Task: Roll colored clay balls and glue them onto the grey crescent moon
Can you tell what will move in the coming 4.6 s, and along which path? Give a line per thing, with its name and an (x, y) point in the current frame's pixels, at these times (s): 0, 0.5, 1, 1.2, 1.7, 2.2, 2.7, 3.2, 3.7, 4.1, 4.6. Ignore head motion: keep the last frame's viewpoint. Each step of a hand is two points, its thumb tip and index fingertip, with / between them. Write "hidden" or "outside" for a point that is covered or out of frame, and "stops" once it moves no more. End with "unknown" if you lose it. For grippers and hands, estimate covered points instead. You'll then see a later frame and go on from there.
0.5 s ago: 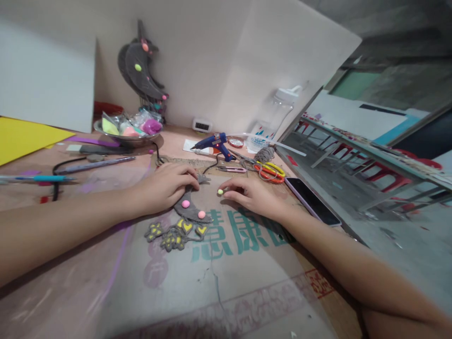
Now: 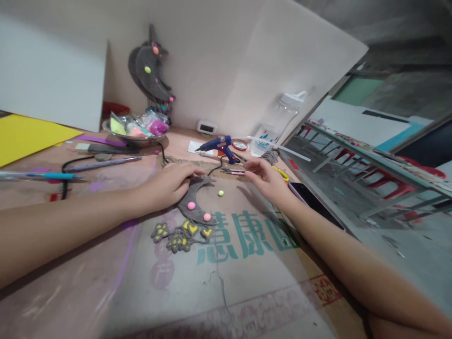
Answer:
blue hot glue gun: (219, 145) (220, 144) (246, 134) (253, 147) (233, 172) (226, 177) (226, 178) (226, 178) (226, 185) (231, 179) (246, 122)
left hand: (187, 181)/(205, 175) (187, 177)/(194, 179) (189, 178)/(195, 181) (187, 181)/(195, 180) (181, 191)/(194, 176) (183, 191)/(195, 177) (183, 192)/(194, 177) (183, 193)/(194, 176) (183, 193)/(194, 176) (182, 192)/(195, 176) (184, 193)/(197, 172)
right hand: (245, 173)/(245, 167) (226, 155)/(227, 147) (236, 144)/(239, 148) (238, 161)/(234, 158) (224, 180)/(237, 191) (217, 187)/(219, 186) (217, 187)/(215, 183) (216, 188)/(213, 183) (213, 197)/(222, 191) (218, 188)/(218, 188) (234, 130)/(231, 140)

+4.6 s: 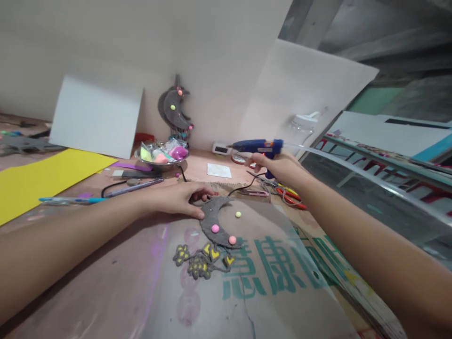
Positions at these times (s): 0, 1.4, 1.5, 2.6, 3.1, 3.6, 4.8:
small yellow-green clay ball: (238, 215) (239, 209) (233, 206) (212, 210) stops
blue hot glue gun: (261, 148) (237, 164) stops
left hand: (204, 218)/(216, 196) (204, 217)/(216, 198) (204, 218)/(216, 198) (205, 217)/(216, 199) (206, 216)/(214, 202) (206, 201)/(215, 203) (214, 210)/(216, 209)
right hand: (250, 156)/(248, 164) (239, 209)/(236, 209) (233, 207)/(230, 207) (213, 207)/(211, 207) (218, 198)/(216, 200) (227, 189)/(226, 197) (224, 193)/(221, 204)

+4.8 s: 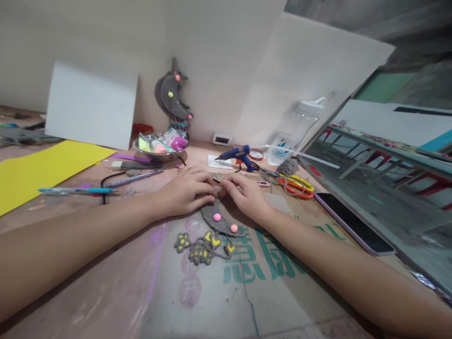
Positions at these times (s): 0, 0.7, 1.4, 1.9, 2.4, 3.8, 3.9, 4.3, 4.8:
left hand: (215, 199)/(217, 198) (215, 199)/(217, 197) (205, 189)/(215, 190) (205, 188)/(215, 189) (205, 190)/(218, 186) (205, 192)/(212, 194) stops
right hand: (224, 181)/(222, 192) (224, 182)/(223, 193) (225, 180)/(223, 189) (226, 179)/(222, 183) (227, 180)/(221, 183) (224, 192)/(213, 197) stops

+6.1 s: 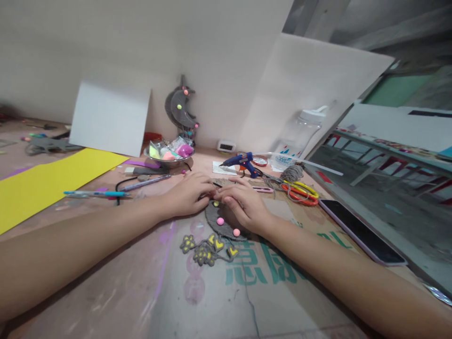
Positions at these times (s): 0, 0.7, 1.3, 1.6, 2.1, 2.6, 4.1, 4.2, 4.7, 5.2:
left hand: (209, 197)/(215, 199) (250, 243)/(244, 255) (231, 197)/(218, 214) (205, 183)/(211, 183) (208, 198)/(218, 200) stops
right hand: (226, 197)/(217, 201) (256, 204)/(230, 198) (241, 183)/(241, 192) (233, 195)/(223, 198) (233, 202)/(220, 204) (233, 201)/(220, 203) (235, 197)/(223, 200) (236, 192)/(228, 196) (234, 195)/(224, 198) (226, 205)/(221, 198)

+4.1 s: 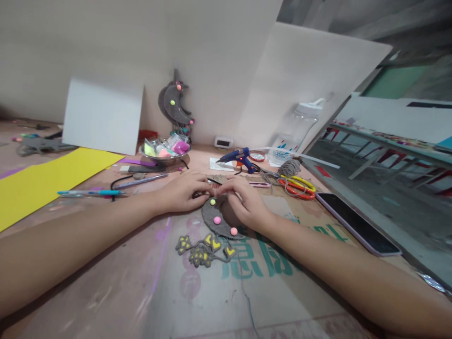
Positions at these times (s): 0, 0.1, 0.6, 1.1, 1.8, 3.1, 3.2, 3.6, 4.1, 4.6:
left hand: (208, 196)/(216, 196) (208, 196)/(216, 196) (208, 196)/(216, 196) (207, 196)/(216, 196) (208, 195)/(217, 195) (215, 203)/(217, 202) (215, 199)/(216, 199) (208, 195)/(215, 196) stops
right hand: (230, 193)/(219, 196) (232, 188)/(223, 192) (230, 191)/(220, 194) (222, 201)/(217, 194) (228, 184)/(229, 188) (226, 184)/(228, 193) (226, 185)/(227, 192) (219, 202)/(216, 201) (217, 199)/(217, 203) (237, 173)/(237, 178)

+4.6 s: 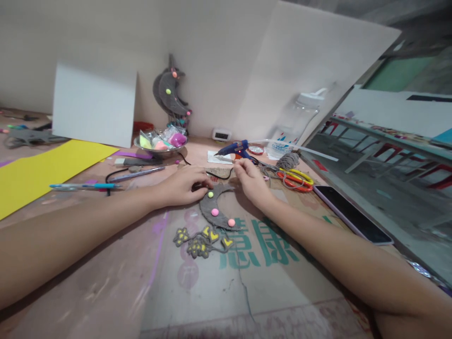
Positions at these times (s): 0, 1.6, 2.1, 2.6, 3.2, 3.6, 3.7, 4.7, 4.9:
blue hot glue gun: (237, 148) (237, 148) (237, 148) (237, 148) (237, 148) (237, 148) (236, 148) (255, 153) (255, 171)
right hand: (236, 165)/(236, 171) (269, 166)/(262, 164) (265, 166)/(273, 172) unknown

